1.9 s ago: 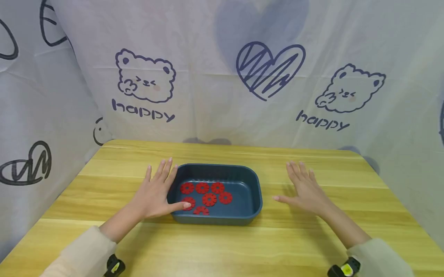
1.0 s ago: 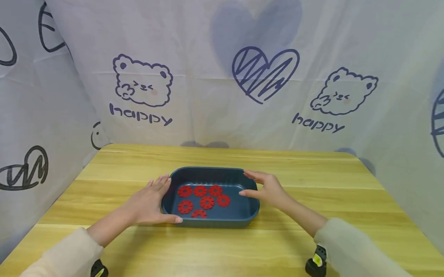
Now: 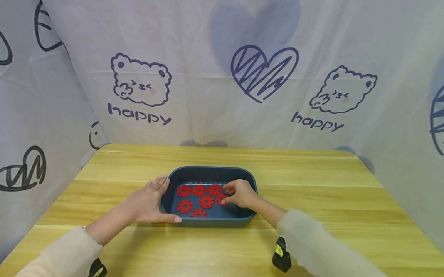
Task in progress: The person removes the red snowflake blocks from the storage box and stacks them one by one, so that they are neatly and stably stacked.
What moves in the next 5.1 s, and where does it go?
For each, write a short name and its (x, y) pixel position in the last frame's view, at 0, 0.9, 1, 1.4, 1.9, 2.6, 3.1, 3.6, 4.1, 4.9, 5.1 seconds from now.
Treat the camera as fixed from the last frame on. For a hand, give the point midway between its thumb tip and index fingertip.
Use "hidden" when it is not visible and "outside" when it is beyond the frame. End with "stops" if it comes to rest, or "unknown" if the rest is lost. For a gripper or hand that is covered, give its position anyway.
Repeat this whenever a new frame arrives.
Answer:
red snowflake block: (221, 199) (223, 200) (223, 200) (222, 200) (225, 195) (238, 189) (252, 188) (271, 188) (280, 199) (282, 203) (282, 204)
right hand: (221, 192) (224, 197) (224, 198) (223, 196) (227, 192) (239, 187) (253, 186) (271, 187) (278, 196) (281, 202) (280, 202)

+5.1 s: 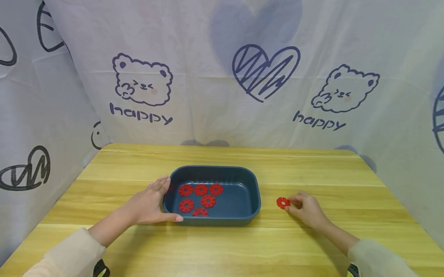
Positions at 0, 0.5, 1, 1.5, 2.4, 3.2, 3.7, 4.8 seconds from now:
right hand: (282, 201) (282, 200) (275, 183) (262, 174) (232, 172) (217, 181) (218, 188) (221, 189)

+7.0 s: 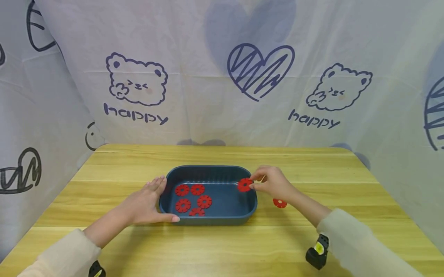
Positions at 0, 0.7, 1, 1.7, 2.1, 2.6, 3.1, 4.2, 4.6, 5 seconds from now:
red snowflake block: (245, 185) (267, 186) (273, 190) (280, 199) (280, 201) (280, 201) hidden (280, 201) stops
right hand: (247, 182) (268, 184) (275, 188) (281, 197) stops

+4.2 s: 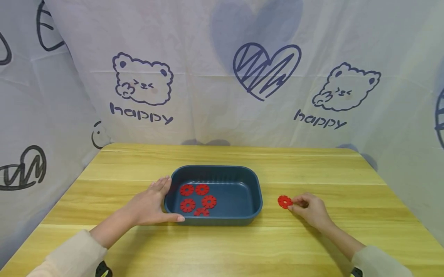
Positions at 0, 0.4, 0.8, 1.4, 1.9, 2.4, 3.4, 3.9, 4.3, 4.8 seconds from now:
red snowflake block: (209, 202) (209, 202) (209, 202) (209, 202) (209, 202) (209, 202) (210, 202) (216, 201) (220, 201) (227, 200)
right hand: (285, 202) (285, 185) (271, 173) (244, 169) (221, 179) (213, 194) (214, 199) (219, 197) (223, 196) (229, 194)

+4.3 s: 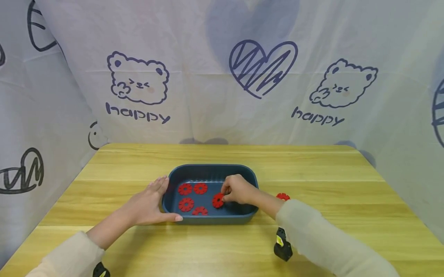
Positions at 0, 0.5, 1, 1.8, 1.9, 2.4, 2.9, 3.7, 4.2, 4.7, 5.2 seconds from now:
red snowflake block: (219, 200) (225, 199) (231, 196) (249, 192) (252, 191) (266, 185) (277, 188) (284, 198) stops
right hand: (221, 195) (227, 193) (233, 191) (251, 188) (254, 187) (268, 183) (279, 187) (285, 196) stops

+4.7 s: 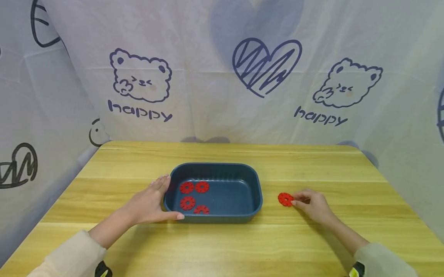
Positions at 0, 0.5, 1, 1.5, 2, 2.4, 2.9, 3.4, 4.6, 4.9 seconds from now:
right hand: (287, 197) (286, 197) (286, 196) (288, 194) (283, 175) (266, 172) (245, 173) (224, 180) (206, 207) (206, 207)

